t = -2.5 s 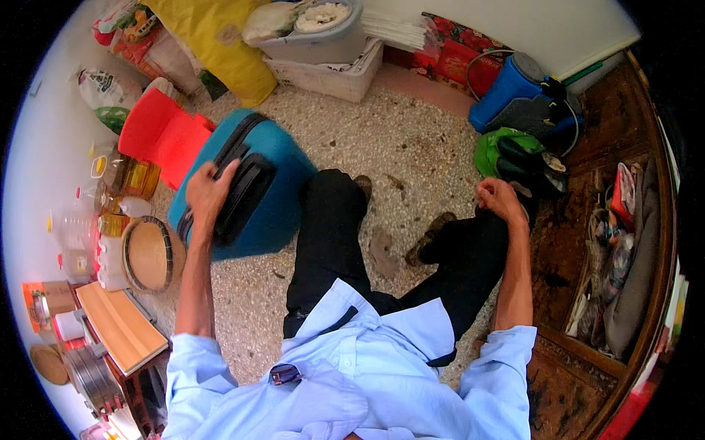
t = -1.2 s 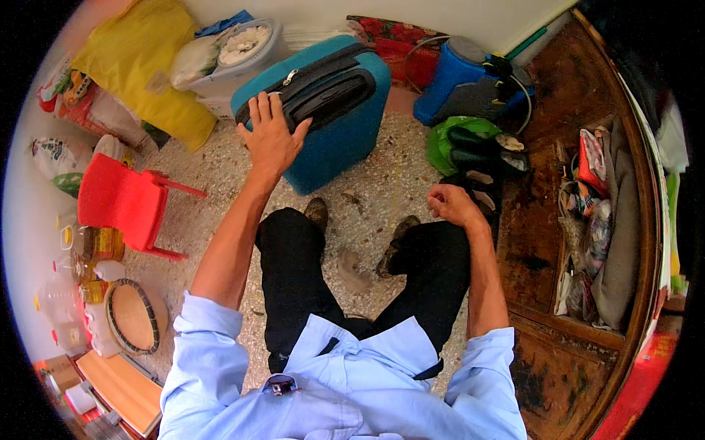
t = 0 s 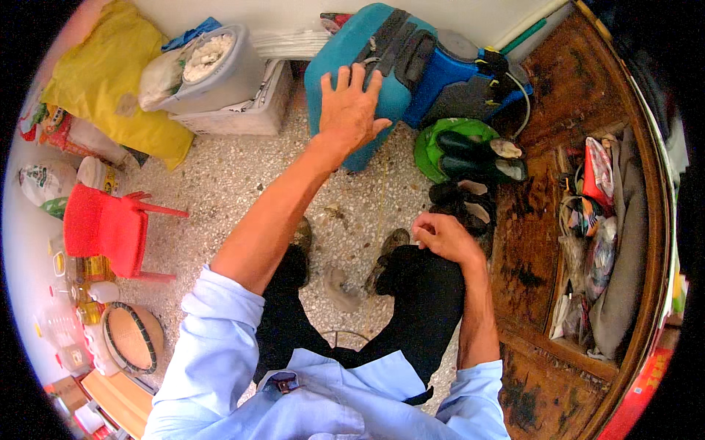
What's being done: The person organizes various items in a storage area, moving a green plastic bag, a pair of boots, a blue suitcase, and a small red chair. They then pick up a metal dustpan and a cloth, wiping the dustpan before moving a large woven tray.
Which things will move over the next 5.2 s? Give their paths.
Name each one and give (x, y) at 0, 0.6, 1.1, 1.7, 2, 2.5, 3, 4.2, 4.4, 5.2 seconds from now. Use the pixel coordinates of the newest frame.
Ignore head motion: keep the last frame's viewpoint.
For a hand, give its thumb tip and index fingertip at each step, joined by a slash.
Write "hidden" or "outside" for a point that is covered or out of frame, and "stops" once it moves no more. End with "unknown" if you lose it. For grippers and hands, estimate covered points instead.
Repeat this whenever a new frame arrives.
teal suitcase: (369, 79) (379, 78) (386, 77) (392, 72) stops
left hand: (385, 123)/(375, 71) (413, 93)/(397, 47) (422, 80)/(406, 41) (375, 168)/(367, 140) (370, 236)/(368, 210) (357, 229)/(360, 220) (360, 226)/(361, 220) (354, 234)/(350, 233) (359, 236)/(360, 232) (357, 244)/(356, 242)
right hand: (415, 230)/(416, 232) (418, 235)/(418, 238) (421, 237)/(422, 240) (420, 235)/(422, 236) (419, 233)/(422, 233) (428, 196)/(430, 176) (394, 83)/(407, 47) (413, 81)/(417, 48) (418, 79)/(419, 49) (411, 84)/(418, 49)

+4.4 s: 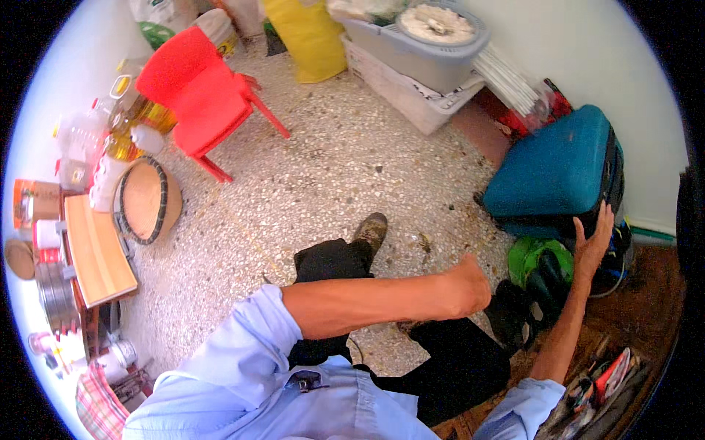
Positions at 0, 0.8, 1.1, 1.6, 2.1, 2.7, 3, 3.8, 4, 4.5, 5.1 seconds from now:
left hand: (458, 302)/(460, 298) (451, 307)/(451, 303) (450, 292)/(453, 281) (425, 275)/(430, 252) (356, 255)/(348, 237) (340, 267)/(334, 250) (341, 264)/(335, 245) (314, 269)/(311, 245) (310, 273)/(311, 250) (319, 256)/(330, 237) (307, 291)/(304, 279)
right hand: (582, 216)/(603, 199) (575, 214)/(601, 198) (594, 227)/(608, 213) (517, 341)/(514, 337) (503, 351)/(507, 346) (500, 351)/(505, 346) (490, 350)/(495, 348) (482, 363)/(493, 355) (483, 358)/(490, 350) (498, 341)/(496, 335) (460, 355)/(461, 349)

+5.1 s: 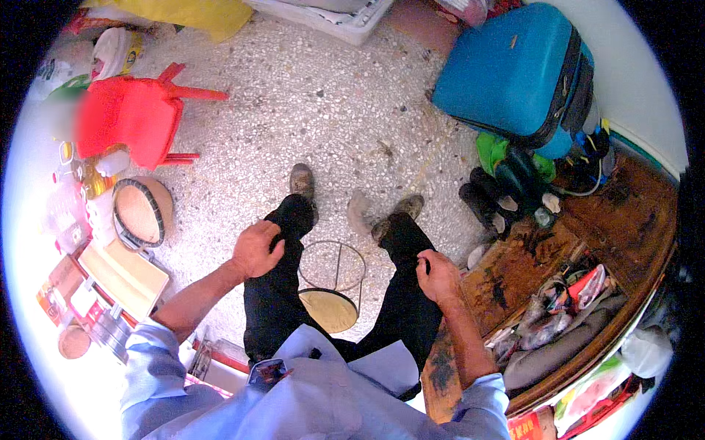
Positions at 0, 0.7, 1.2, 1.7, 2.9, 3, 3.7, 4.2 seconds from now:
left hand: (280, 243)/(276, 233) (292, 310)/(283, 286) (257, 294)/(260, 285) (282, 307)/(287, 305) (272, 336)/(284, 332) (278, 335)/(290, 331) (282, 300)/(284, 289) (292, 355)/(296, 351)
right hand: (423, 261)/(424, 255) (405, 309)/(407, 294) (384, 293)/(389, 277) (336, 202)/(341, 188) (151, 225)/(152, 215) (148, 231)/(148, 221) (148, 283)/(152, 279) (174, 305)/(172, 297)

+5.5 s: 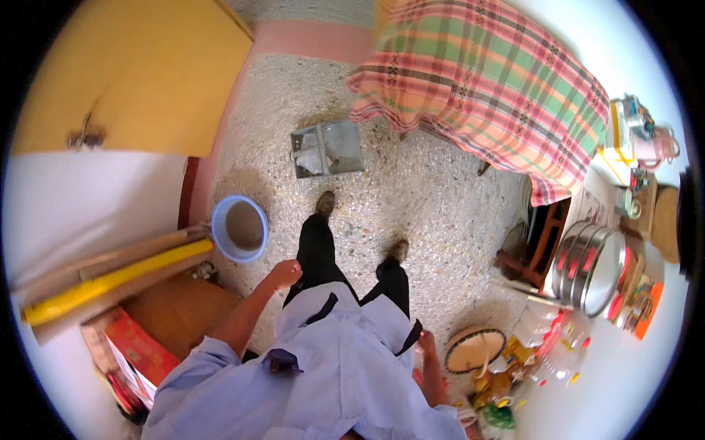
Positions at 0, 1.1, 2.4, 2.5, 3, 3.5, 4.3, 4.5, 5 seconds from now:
gray metal dustpan: (327, 148) (327, 148) (339, 165) (340, 166) (366, 191) (390, 221) (456, 273) (459, 295) (443, 356)
left hand: (302, 272)/(299, 271) (307, 162)/(305, 154) (322, 163)/(321, 161) (323, 162)/(322, 161) (352, 181)/(347, 182) (382, 207)/(380, 199) (473, 270)/(466, 259) (477, 295)/(471, 284) (462, 361)/(460, 352)
right hand: (415, 331)/(413, 335) (301, 340)/(297, 342) (280, 338)/(274, 338) (278, 336)/(273, 336) (267, 324)/(263, 322) (269, 305)/(266, 301) (323, 323)/(319, 317) (329, 328)/(327, 321) (329, 347)/(327, 342)

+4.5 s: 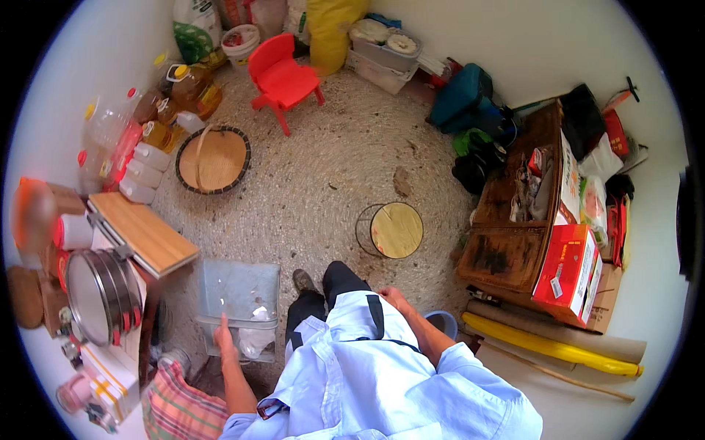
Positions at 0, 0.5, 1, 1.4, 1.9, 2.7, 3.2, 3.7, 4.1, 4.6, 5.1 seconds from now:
gray metal dustpan: (239, 308) (248, 235) (291, 151) (322, 123) (342, 122) (353, 140) (364, 138) stops
gray-brown cloth rag: (402, 181) (402, 181) (402, 181) (402, 181) (402, 181) (402, 181) (398, 175) (395, 181) (432, 188) (431, 174) (424, 158)
left hand: (222, 315)/(229, 319) (225, 233)/(229, 244) (270, 140)/(270, 155) (310, 108)/(305, 125) (338, 109)/(326, 123) (353, 132)/(346, 142) (363, 129)/(355, 138) (367, 125)/(358, 130) (366, 126)/(356, 128) (365, 125)/(354, 123) (369, 124)/(358, 122)
right hand: (376, 295)/(376, 299) (382, 267)/(383, 272) (380, 222)/(382, 227) (386, 191)/(393, 200) (411, 200)/(412, 201) (410, 191)/(407, 190) (393, 193)/(403, 184) (394, 196)/(399, 188) (435, 190)/(439, 191) (431, 176)/(439, 176) (425, 162)/(429, 158)

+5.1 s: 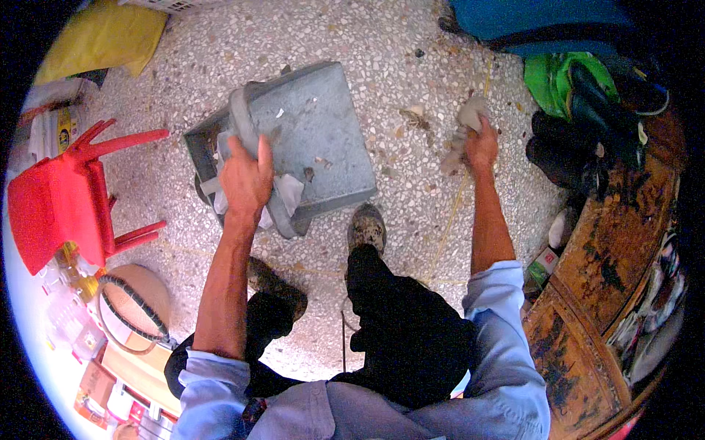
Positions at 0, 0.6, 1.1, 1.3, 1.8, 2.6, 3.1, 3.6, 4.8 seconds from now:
gray metal dustpan: (283, 148) (281, 152) (259, 172) (254, 172) (270, 165) (262, 170) (264, 169) (256, 174) (207, 202)
gray-brown cloth rag: (465, 132) (446, 156) (439, 128) (276, 188) (531, 170) (451, 145) (441, 204) (455, 114) (405, 59)
left hand: (265, 139)/(240, 142) (262, 141)/(236, 143) (229, 173)/(209, 173) (227, 171)/(206, 171) (234, 170)/(212, 170) (229, 174)/(208, 173) (227, 175)/(207, 176) (233, 175)/(214, 175) (172, 216)/(174, 219)
right hand: (470, 131)/(477, 117) (455, 160)/(458, 148) (436, 146)/(436, 135) (304, 175)/(305, 155) (523, 163)/(528, 158) (464, 162)/(465, 150) (430, 220)/(444, 205) (451, 115)/(455, 106) (410, 49)/(415, 37)

